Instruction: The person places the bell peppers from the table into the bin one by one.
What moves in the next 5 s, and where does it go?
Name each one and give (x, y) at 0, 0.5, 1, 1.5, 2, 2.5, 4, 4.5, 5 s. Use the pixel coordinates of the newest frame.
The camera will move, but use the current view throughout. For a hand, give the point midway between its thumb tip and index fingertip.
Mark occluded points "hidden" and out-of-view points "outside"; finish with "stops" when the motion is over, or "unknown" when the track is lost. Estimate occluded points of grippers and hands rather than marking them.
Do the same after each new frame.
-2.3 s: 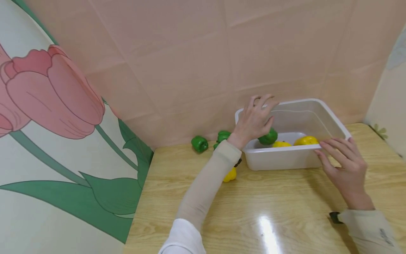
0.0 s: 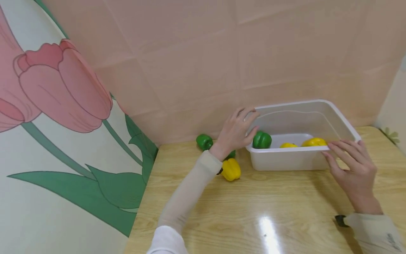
left hand: (267, 120) (262, 125) (260, 132) (256, 139) (254, 144) (249, 151) (248, 165) (248, 168) (248, 172)

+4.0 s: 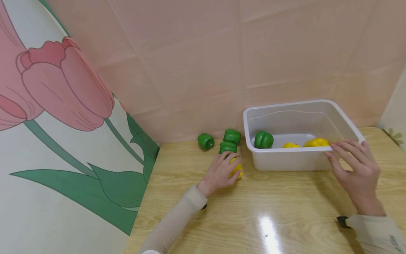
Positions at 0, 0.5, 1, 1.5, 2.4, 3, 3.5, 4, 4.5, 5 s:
left hand: (249, 165) (249, 168) (249, 172) (249, 175) (249, 175) (248, 176) (249, 175) (250, 174) (251, 173) (249, 169)

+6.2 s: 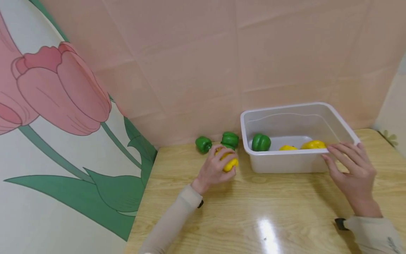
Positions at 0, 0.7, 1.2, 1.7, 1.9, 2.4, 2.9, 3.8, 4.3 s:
yellow bell pepper: (227, 159) (227, 153) (229, 150) (231, 148) (232, 146) (234, 141) (238, 135) (245, 132) (250, 131)
left hand: (243, 161) (243, 154) (244, 149) (246, 147) (247, 145) (249, 140) (252, 135) (260, 131) (265, 128)

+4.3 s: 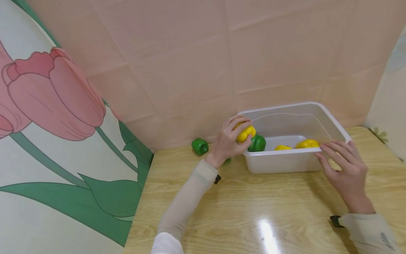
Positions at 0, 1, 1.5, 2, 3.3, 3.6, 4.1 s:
yellow bell pepper: (245, 131) (251, 128) (256, 125) (261, 122) (274, 116) (277, 116) (270, 146)
left hand: (259, 129) (267, 126) (272, 125) (278, 122) (292, 117) (295, 116) (296, 114)

